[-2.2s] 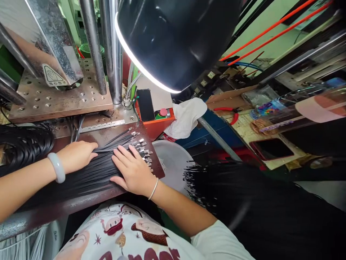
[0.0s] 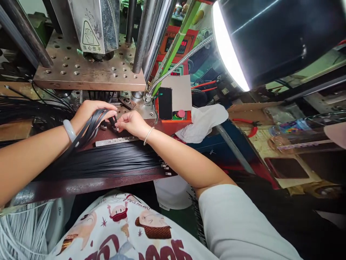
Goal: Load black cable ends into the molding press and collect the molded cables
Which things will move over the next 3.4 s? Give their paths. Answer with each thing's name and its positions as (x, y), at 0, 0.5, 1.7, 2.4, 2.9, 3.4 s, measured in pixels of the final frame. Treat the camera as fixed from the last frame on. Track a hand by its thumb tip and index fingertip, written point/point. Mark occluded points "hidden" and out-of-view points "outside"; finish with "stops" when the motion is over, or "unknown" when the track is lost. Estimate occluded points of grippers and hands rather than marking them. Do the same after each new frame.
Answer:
slotted metal jig bar: (116, 141) (116, 141) (121, 141) (123, 140) (122, 141) (119, 141)
small bunch of black cables: (95, 123) (105, 143) (119, 157) (117, 157) (120, 157) (117, 158)
left hand: (116, 113)/(115, 112) (117, 127)/(118, 130) (107, 138)/(114, 141) (110, 139)/(118, 142) (107, 136)/(112, 138) (108, 135)/(110, 138)
right hand: (112, 126)/(113, 127) (126, 130)/(126, 134) (130, 137)/(127, 140) (139, 133)/(130, 133) (137, 137)/(131, 141) (136, 138)/(130, 142)

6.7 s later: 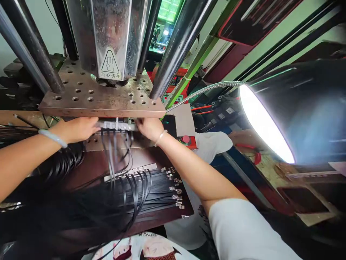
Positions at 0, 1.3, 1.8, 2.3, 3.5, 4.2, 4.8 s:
large tied bundle of black cables: (81, 206) (81, 206) (81, 206) (81, 206) (81, 206) (81, 206) (75, 216)
slotted metal jig bar: (131, 172) (128, 167) (112, 121) (110, 123) (91, 141) (91, 141) hidden
small bunch of black cables: (135, 191) (124, 183) (109, 140) (105, 142) stops

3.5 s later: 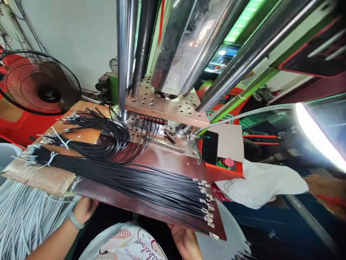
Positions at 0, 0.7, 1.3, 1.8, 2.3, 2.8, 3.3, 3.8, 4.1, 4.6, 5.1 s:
large tied bundle of black cables: (116, 177) (116, 177) (129, 176) (144, 178) stops
slotted metal jig bar: (167, 145) (167, 145) (168, 141) (165, 148) (165, 148) (165, 148) (166, 150) (157, 162) (167, 168) stops
small bunch of black cables: hidden hidden hidden hidden (182, 165) (184, 160) (166, 163) (151, 147) (151, 147) (157, 156) (160, 177)
left hand: (100, 188)/(102, 183) (100, 186)/(102, 186) (144, 216)/(159, 194) (156, 166)/(152, 162) (181, 171)/(163, 170) (184, 169)/(167, 166) (177, 159)/(180, 156) (171, 144)/(166, 146) (176, 147)/(170, 145) (171, 152)/(170, 153) (162, 164)/(165, 168)
right hand: (187, 220)/(179, 205) (187, 218)/(173, 207) (185, 151)/(186, 144) (206, 161)/(210, 149) (224, 177)/(229, 172) (232, 178)/(231, 174) (178, 159)/(168, 154) (168, 166)/(166, 161) (163, 152)/(163, 152) (176, 157)/(171, 158) (172, 169)/(164, 169)

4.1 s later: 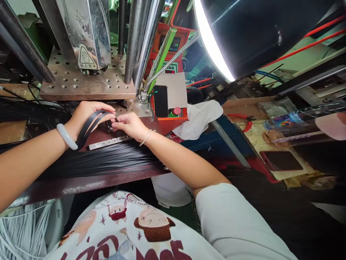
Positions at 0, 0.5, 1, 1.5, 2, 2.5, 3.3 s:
slotted metal jig bar: (110, 142) (110, 142) (113, 140) (119, 138) (117, 138) (118, 139) (113, 141)
small bunch of black cables: (92, 124) (106, 131) (114, 151) (119, 152) (119, 150) (118, 154) (117, 154)
left hand: (115, 116)/(113, 115) (115, 123)/(118, 123) (108, 138)/(115, 140) (111, 140)/(116, 144) (102, 136)/(110, 139) (105, 138)/(110, 141) (95, 134)/(102, 135)
right hand: (110, 125)/(111, 125) (126, 125)/(123, 128) (125, 138)/(118, 141) (132, 136)/(120, 134) (136, 132)/(125, 134) (133, 135)/(125, 137) (131, 137)/(125, 143)

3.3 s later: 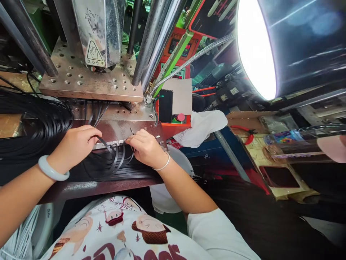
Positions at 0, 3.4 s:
small bunch of black cables: (95, 113) (111, 119)
small bunch of black cables: (116, 157) (123, 160)
left hand: (95, 135)/(102, 137) (90, 98)/(87, 97)
right hand: (133, 141)/(127, 147) (120, 90)/(120, 92)

